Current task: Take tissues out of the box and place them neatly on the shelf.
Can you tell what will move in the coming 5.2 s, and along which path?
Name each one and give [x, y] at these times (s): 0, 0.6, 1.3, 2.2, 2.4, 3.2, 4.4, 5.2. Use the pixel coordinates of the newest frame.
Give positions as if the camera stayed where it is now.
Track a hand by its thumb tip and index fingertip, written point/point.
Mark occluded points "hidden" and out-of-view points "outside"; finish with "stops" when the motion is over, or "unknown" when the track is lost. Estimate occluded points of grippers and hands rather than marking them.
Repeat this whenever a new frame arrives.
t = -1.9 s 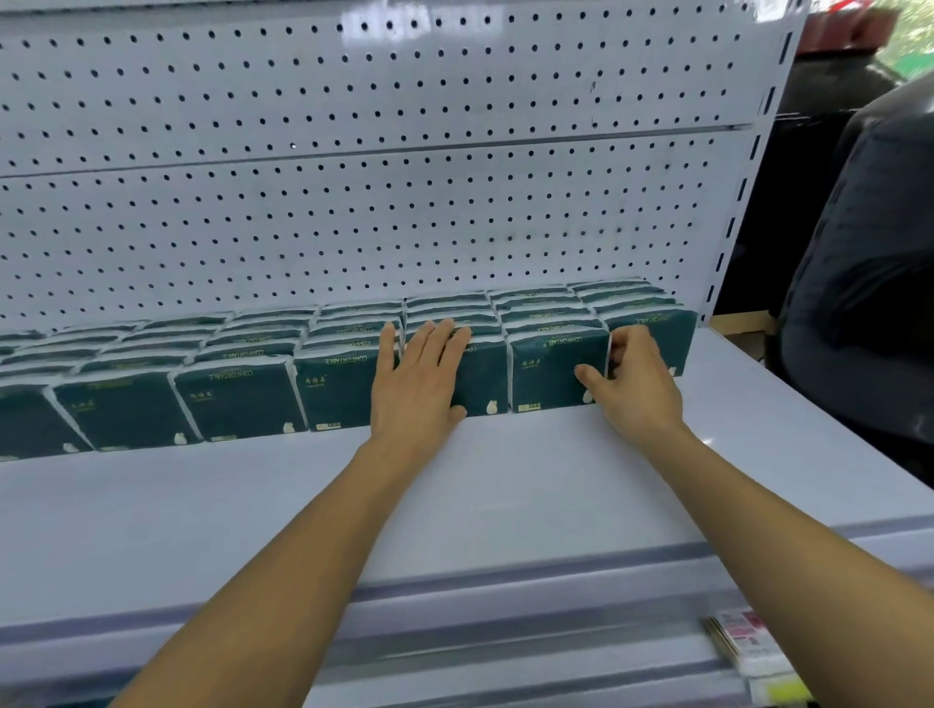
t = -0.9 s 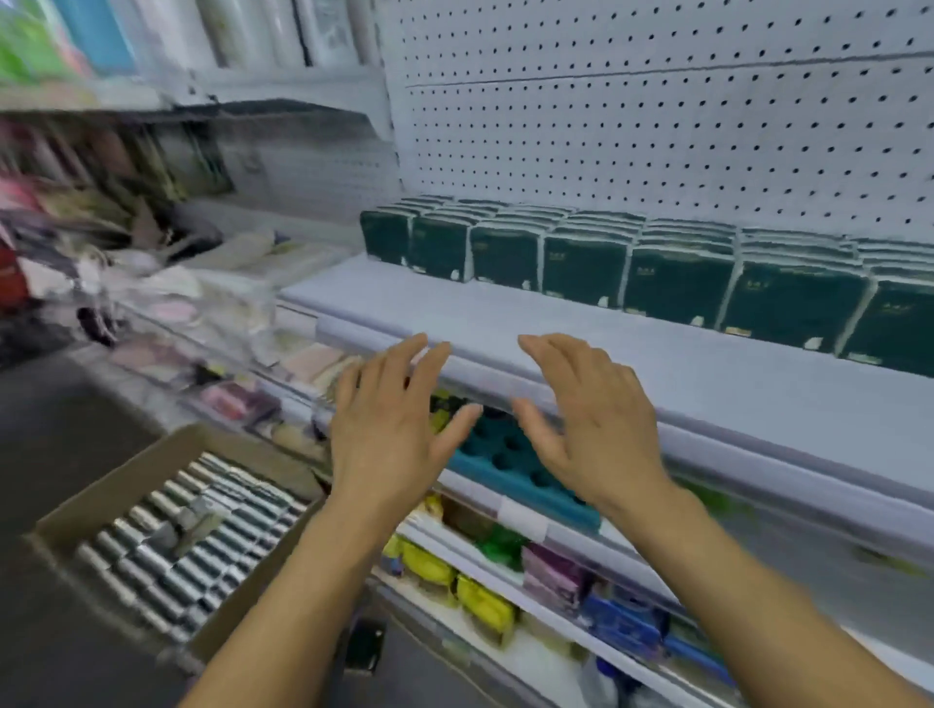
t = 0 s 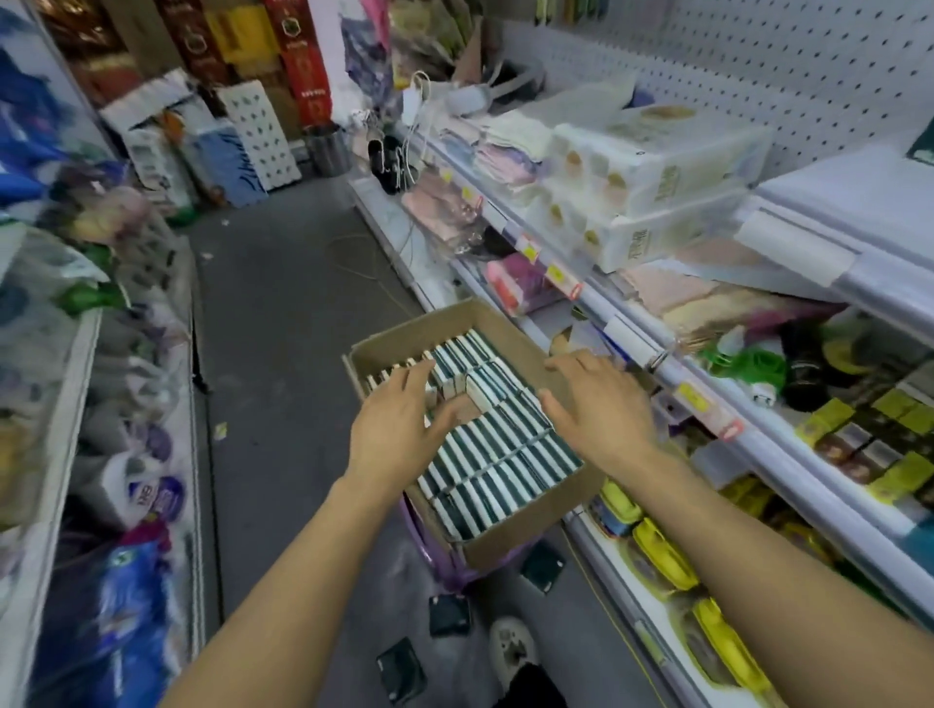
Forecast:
green tissue pack: hidden [473, 372] [475, 389] [478, 358] [503, 380] outside hidden hidden
green tissue pack: hidden hidden [426, 404] [447, 389] [457, 403] outside hidden hidden
left hand: [454, 401]/[431, 358] [438, 385]/[423, 372] [444, 409]/[410, 390] [456, 356]/[462, 369] [472, 378]/[479, 389] outside unknown
right hand: [543, 386]/[548, 361] [482, 375]/[483, 369] [480, 401]/[492, 390] [487, 392]/[494, 368] [531, 380]/[553, 357] outside unknown

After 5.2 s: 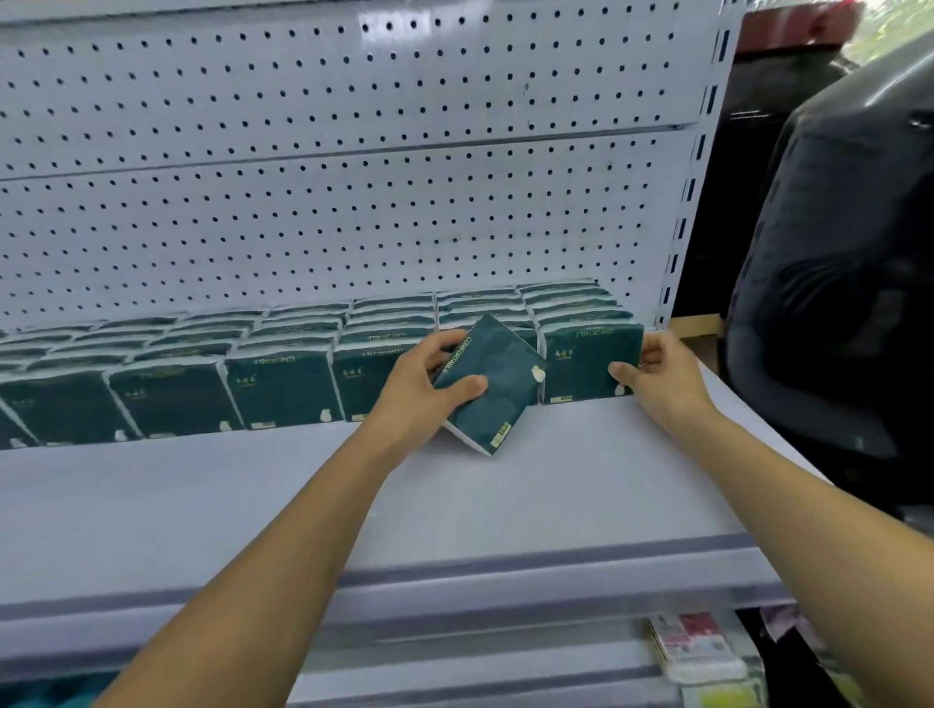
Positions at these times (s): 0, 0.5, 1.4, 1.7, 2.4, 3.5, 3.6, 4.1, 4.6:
green tissue pack: [591, 361] [615, 363] hidden hidden hidden hidden hidden hidden hidden
green tissue pack: [490, 384] [482, 420] outside outside outside outside stops
left hand: [486, 377]/[473, 332] [472, 414]/[450, 388] outside outside outside outside outside outside outside
right hand: [610, 363]/[627, 348] [504, 369]/[502, 332] outside outside outside outside outside outside outside

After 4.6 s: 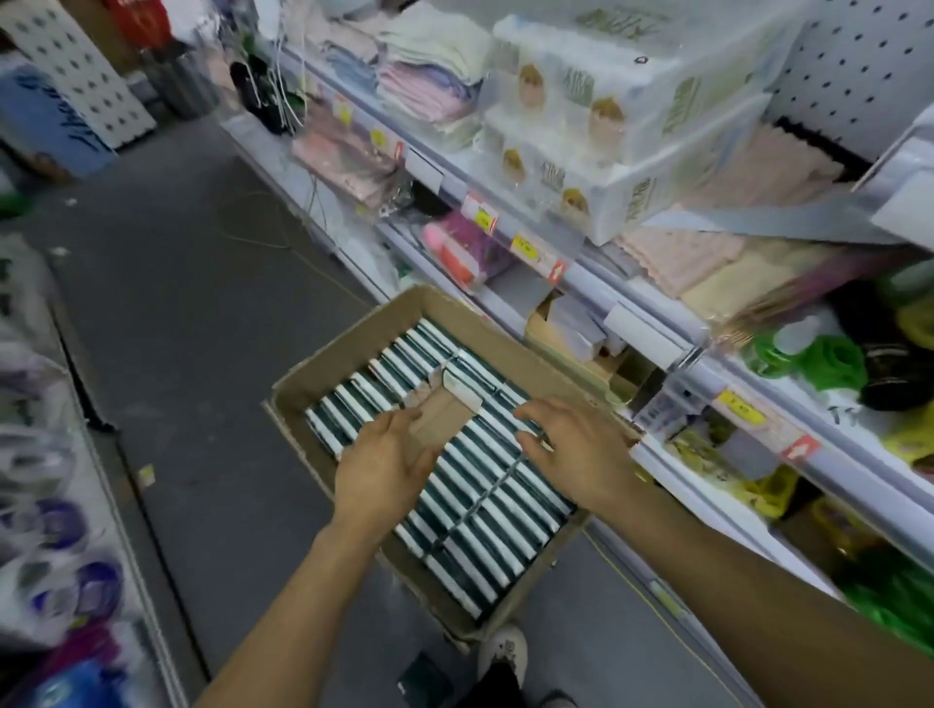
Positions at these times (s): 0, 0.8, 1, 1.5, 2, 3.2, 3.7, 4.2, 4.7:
green tissue pack: [464, 388] [459, 391] [457, 391] [459, 376] [538, 385] outside outside outside outside
green tissue pack: hidden [375, 449] [380, 446] [406, 423] [522, 449] outside outside outside outside
left hand: [436, 441]/[417, 407] [396, 451]/[354, 439] [399, 449]/[351, 429] [398, 424]/[367, 386] [500, 376]/[523, 388] outside outside outside outside
right hand: [520, 425]/[514, 407] [469, 395]/[475, 379] [464, 395]/[478, 381] [463, 387]/[480, 384] [560, 429]/[572, 384] unknown

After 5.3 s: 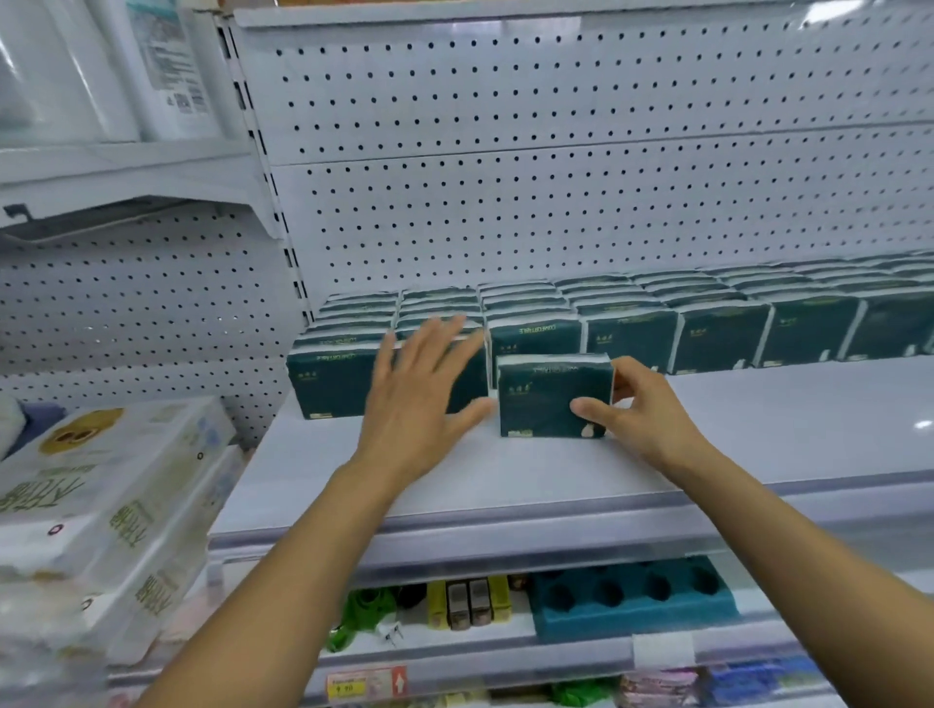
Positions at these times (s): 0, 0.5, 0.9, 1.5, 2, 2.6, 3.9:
green tissue pack: [555, 396] [538, 368] [538, 366] [539, 357] stops
left hand: [494, 397]/[479, 326] [440, 398]/[433, 322] [445, 394]/[435, 318] [423, 518]/[393, 462] outside outside outside
right hand: [572, 399]/[590, 389] [553, 368]/[588, 346] [553, 367]/[591, 344] [494, 502]/[490, 436] outside outside outside

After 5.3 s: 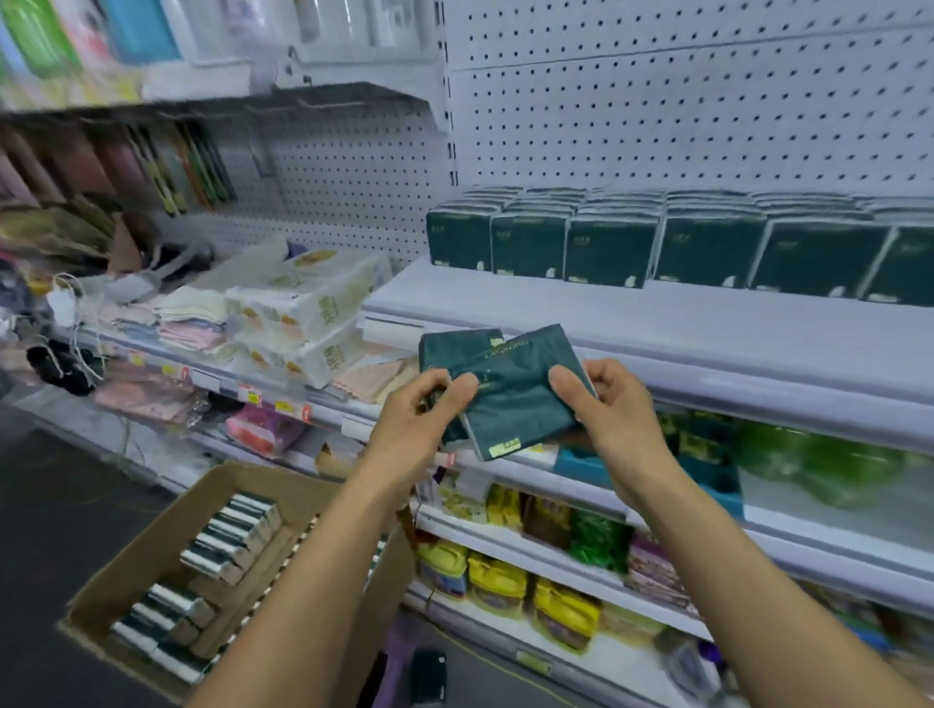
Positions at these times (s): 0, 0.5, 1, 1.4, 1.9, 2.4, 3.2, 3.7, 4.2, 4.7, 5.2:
green tissue pack: [522, 391] [627, 280] [716, 271] [705, 253] stops
green tissue pack: [455, 365] [527, 271] [604, 269] [616, 268] [661, 290] [831, 278] [812, 268] [825, 250] stops
left hand: [475, 369]/[468, 402] [532, 256]/[530, 285] [601, 269]/[592, 234] [604, 260]/[609, 237] [652, 260]/[647, 251] [694, 274]/[710, 195] [681, 283]/[697, 217] [697, 278]/[679, 228] [436, 398]/[397, 345] [222, 524]/[187, 480] [179, 570]/[151, 550]
right hand: [551, 368]/[563, 378] [658, 287]/[660, 276] [740, 277]/[761, 269] [729, 264]/[757, 255] [663, 293]/[670, 250] [851, 284]/[844, 245] [816, 280]/[832, 236] [771, 269]/[783, 234] [477, 376]/[468, 340] [282, 476]/[293, 456] [229, 514]/[227, 508]

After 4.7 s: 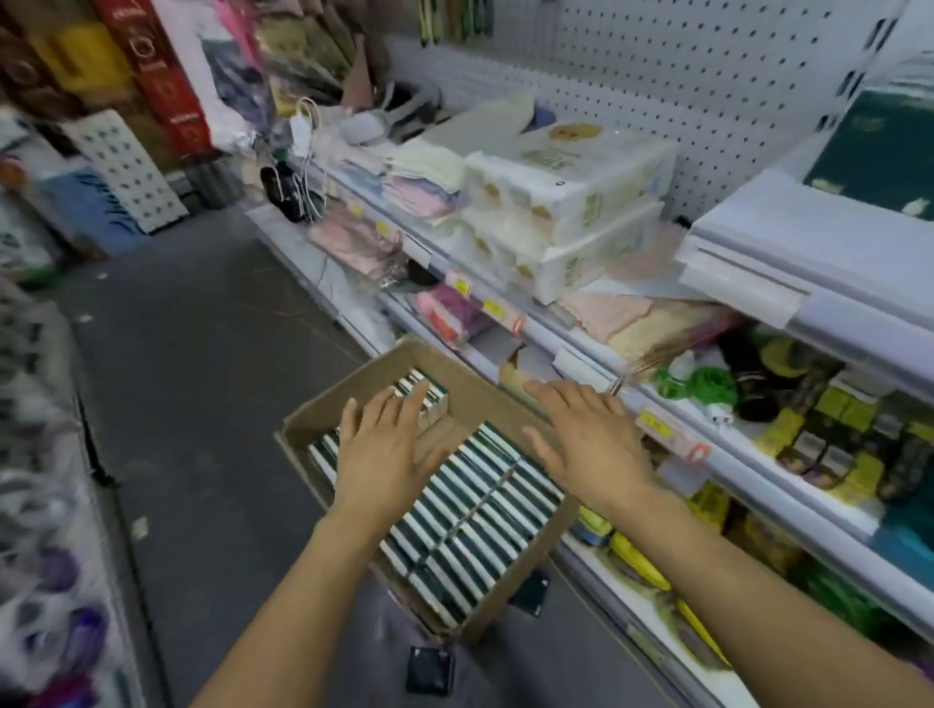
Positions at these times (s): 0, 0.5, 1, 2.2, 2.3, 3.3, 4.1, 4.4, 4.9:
green tissue pack: hidden [373, 408] [373, 414] [393, 405] [399, 403] outside hidden hidden hidden
green tissue pack: hidden [350, 426] [351, 435] [375, 427] [376, 419] outside hidden hidden outside
left hand: [446, 445]/[420, 383] [376, 445]/[354, 414] [365, 441]/[340, 431] [368, 400]/[395, 413] [384, 387]/[411, 412] outside unknown
right hand: [531, 427]/[536, 399] [429, 412]/[425, 402] [378, 426]/[378, 416] [409, 429]/[413, 407] [411, 441]/[419, 417] outside unknown

